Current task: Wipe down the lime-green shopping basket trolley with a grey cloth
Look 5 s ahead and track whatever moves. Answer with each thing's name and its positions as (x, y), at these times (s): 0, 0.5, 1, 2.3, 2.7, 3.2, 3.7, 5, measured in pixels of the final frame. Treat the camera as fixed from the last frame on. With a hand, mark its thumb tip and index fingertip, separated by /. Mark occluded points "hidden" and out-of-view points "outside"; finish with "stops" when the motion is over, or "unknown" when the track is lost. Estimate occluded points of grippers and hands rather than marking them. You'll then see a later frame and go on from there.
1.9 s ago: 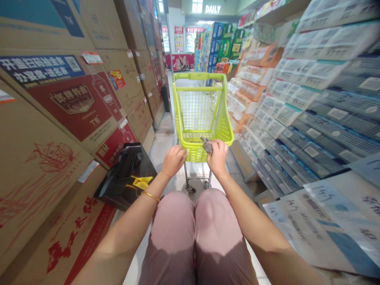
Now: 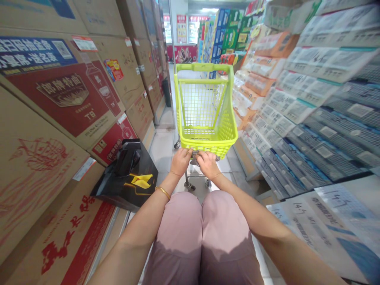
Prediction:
grey cloth: (197, 157) (195, 154) (196, 157) (194, 146) (194, 157) (196, 150) (194, 157) (193, 159)
right hand: (198, 160)/(195, 157) (196, 157)/(193, 155) (197, 159)/(194, 156) (199, 148)/(193, 144) (196, 160)/(192, 157) (198, 151)/(194, 147) (197, 160)/(193, 157) (196, 161)/(192, 158)

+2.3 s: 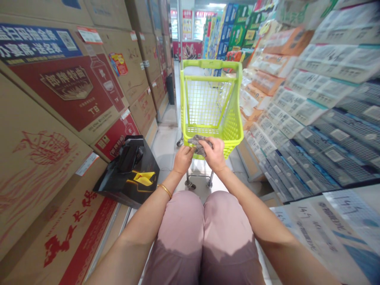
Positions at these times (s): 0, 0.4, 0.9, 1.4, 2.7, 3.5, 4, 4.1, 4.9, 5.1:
grey cloth: (198, 145) (198, 156) (200, 148) (198, 156) (197, 158) (197, 157) (202, 147) (202, 146) (203, 141) (212, 141)
left hand: (193, 151)/(195, 152) (193, 151)/(195, 151) (193, 151)/(194, 151) (192, 151)/(195, 149) (191, 150)/(194, 147) (191, 150)/(193, 147) (190, 150)/(191, 149) (191, 152)/(192, 150) (198, 142)/(200, 139) (199, 143)/(202, 139)
right hand: (203, 147)/(198, 143) (200, 159)/(196, 156) (203, 150)/(198, 146) (200, 159)/(197, 156) (199, 160)/(195, 157) (200, 161)/(197, 157) (208, 148)/(202, 143) (210, 148)/(203, 142) (207, 144)/(203, 136) (215, 144)/(212, 137)

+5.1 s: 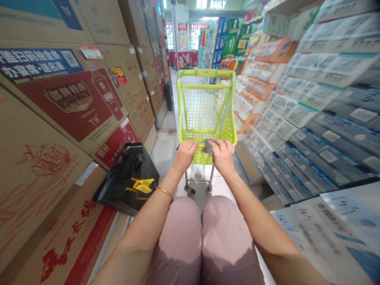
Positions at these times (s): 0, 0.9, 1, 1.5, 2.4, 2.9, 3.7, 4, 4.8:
grey cloth: (208, 146) (208, 147) (216, 148) (201, 148) (199, 148) (214, 148) (215, 148) (217, 148) (202, 147)
left hand: (196, 148)/(199, 145) (197, 146)/(200, 146) (197, 147)/(200, 146) (196, 146)/(199, 148) (194, 146)/(198, 146) (195, 146)/(199, 145) (189, 144)/(193, 142) (192, 154)/(194, 151) (195, 153)/(196, 152)
right hand: (212, 149)/(208, 143) (213, 150)/(208, 144) (221, 150)/(215, 144) (204, 150)/(200, 143) (203, 151)/(198, 145) (218, 152)/(212, 144) (221, 151)/(215, 144) (222, 154)/(216, 145) (205, 152)/(200, 148)

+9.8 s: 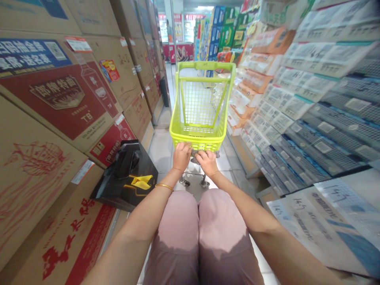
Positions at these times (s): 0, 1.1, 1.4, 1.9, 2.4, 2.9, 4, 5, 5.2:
grey cloth: (195, 155) (196, 159) (196, 148) (195, 153) (195, 150) (195, 151) (196, 159) (201, 148) (201, 145)
left hand: (192, 147)/(192, 144) (191, 148)/(192, 144) (189, 149)/(192, 146) (190, 148)/(192, 146) (190, 149)/(192, 146) (189, 149)/(192, 148) (191, 148)/(192, 145) (196, 152)/(196, 152) (198, 152)/(196, 154)
right hand: (197, 159)/(194, 156) (195, 162)/(193, 160) (200, 148)/(196, 145) (197, 156)/(194, 153) (198, 151)/(194, 148) (197, 154)/(194, 151) (197, 162)/(194, 159) (208, 152)/(201, 146) (206, 148)/(201, 144)

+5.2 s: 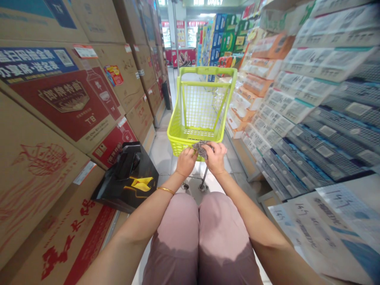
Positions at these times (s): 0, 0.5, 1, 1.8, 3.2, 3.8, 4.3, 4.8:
grey cloth: (201, 148) (200, 157) (201, 147) (198, 161) (201, 143) (200, 158) (200, 143) (192, 141)
left hand: (197, 155)/(196, 157) (194, 152)/(196, 152) (193, 153)/(196, 152) (192, 153)/(195, 151) (193, 153)/(194, 154) (191, 155)/(195, 151) (184, 141)/(185, 137) (186, 143)/(190, 141)
right hand: (205, 151)/(201, 147) (201, 160)/(198, 157) (205, 148)/(201, 145) (199, 164)/(196, 161) (206, 148)/(200, 143) (204, 162)/(198, 158) (208, 147)/(200, 138) (196, 146)/(189, 137)

